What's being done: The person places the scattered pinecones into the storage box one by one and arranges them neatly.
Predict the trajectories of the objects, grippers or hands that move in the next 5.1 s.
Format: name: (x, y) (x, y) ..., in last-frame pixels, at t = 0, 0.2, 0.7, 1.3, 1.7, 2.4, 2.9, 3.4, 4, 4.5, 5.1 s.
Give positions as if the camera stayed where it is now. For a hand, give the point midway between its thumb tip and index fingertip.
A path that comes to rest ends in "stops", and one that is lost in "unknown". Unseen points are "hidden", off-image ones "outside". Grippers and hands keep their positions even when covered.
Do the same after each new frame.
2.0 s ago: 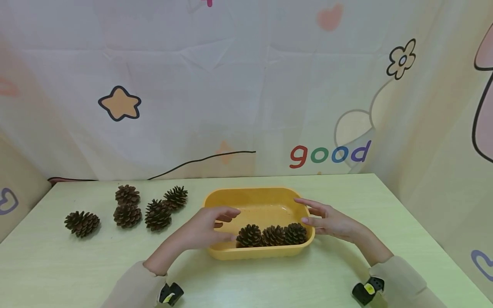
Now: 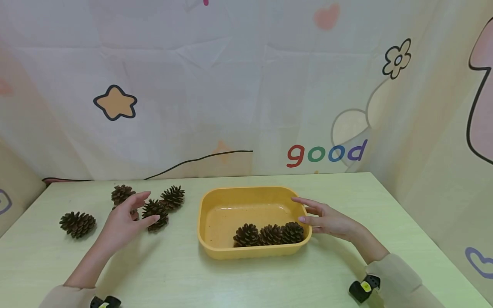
dark brown pinecone: (156, 214) (156, 214) (156, 214) (156, 214) (156, 215) (155, 217) (159, 218) (170, 215) (187, 213) (200, 214) (211, 219)
left hand: (165, 199) (162, 199) (165, 201) (166, 202) (169, 203) (168, 204) (171, 206) (180, 203) (196, 203) (208, 206) (219, 211)

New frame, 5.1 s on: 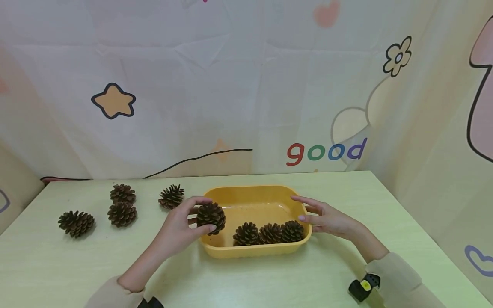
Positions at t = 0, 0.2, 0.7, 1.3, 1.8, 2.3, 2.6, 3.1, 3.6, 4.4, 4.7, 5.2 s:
dark brown pinecone: (211, 218) (212, 219) (218, 225) (220, 230) stops
left hand: (219, 210) (221, 211) (226, 216) (230, 225) (231, 228) (231, 229) (230, 229) (231, 228) (230, 226) (223, 220) (218, 214) (201, 204)

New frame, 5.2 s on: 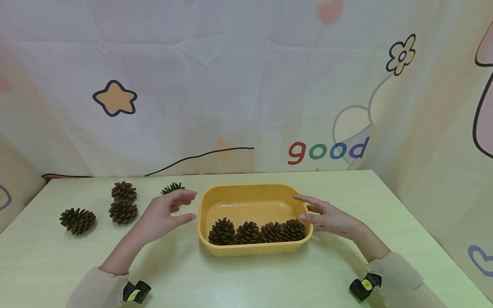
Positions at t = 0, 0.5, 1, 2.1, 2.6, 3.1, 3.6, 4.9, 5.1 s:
spiky dark pinecone: (173, 188) (173, 188) (173, 188) (175, 192) (176, 190) (178, 187) (189, 184) (246, 190) (256, 191)
left hand: (203, 202) (188, 191) (181, 183) (186, 184) (187, 182) (189, 179) (199, 176) (254, 183) (263, 184)

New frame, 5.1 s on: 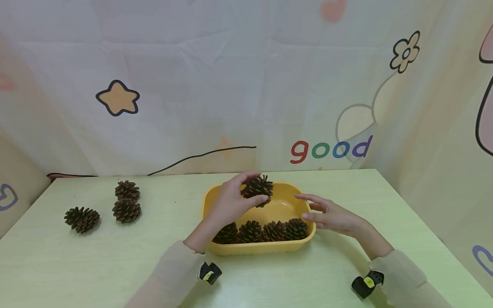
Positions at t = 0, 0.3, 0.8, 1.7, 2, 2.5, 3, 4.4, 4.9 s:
spiky dark pinecone: (258, 190) (272, 193) (282, 196) (286, 198) (287, 205) (289, 208) (292, 210) (286, 212) (286, 212)
left hand: (265, 183) (278, 186) (287, 189) (286, 198) (286, 204) (289, 202) (291, 203) (219, 191) (183, 193)

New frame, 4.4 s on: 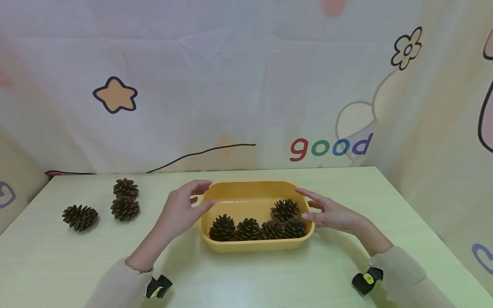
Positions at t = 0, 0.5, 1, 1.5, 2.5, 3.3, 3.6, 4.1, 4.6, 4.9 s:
round brown pinecone: (125, 208) (125, 208) (125, 208) (125, 208) (125, 210) (125, 208) (129, 205) (145, 203) (161, 200) (170, 200)
left hand: (218, 190) (182, 191) (152, 191) (136, 190) (140, 200) (140, 197) (144, 197) (157, 194) (172, 191) (179, 191)

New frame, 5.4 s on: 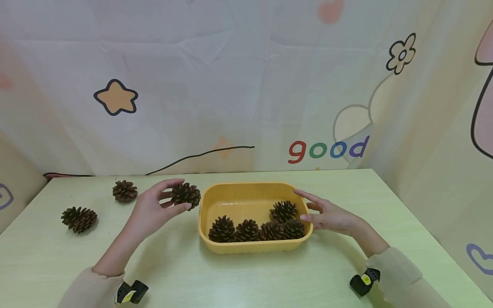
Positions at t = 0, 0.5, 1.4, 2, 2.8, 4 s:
round brown pinecone: (186, 196) (207, 198) (241, 200) (255, 204) (258, 208) (261, 211)
left hand: (194, 190) (215, 192) (247, 193) (261, 196) (264, 201) (267, 204)

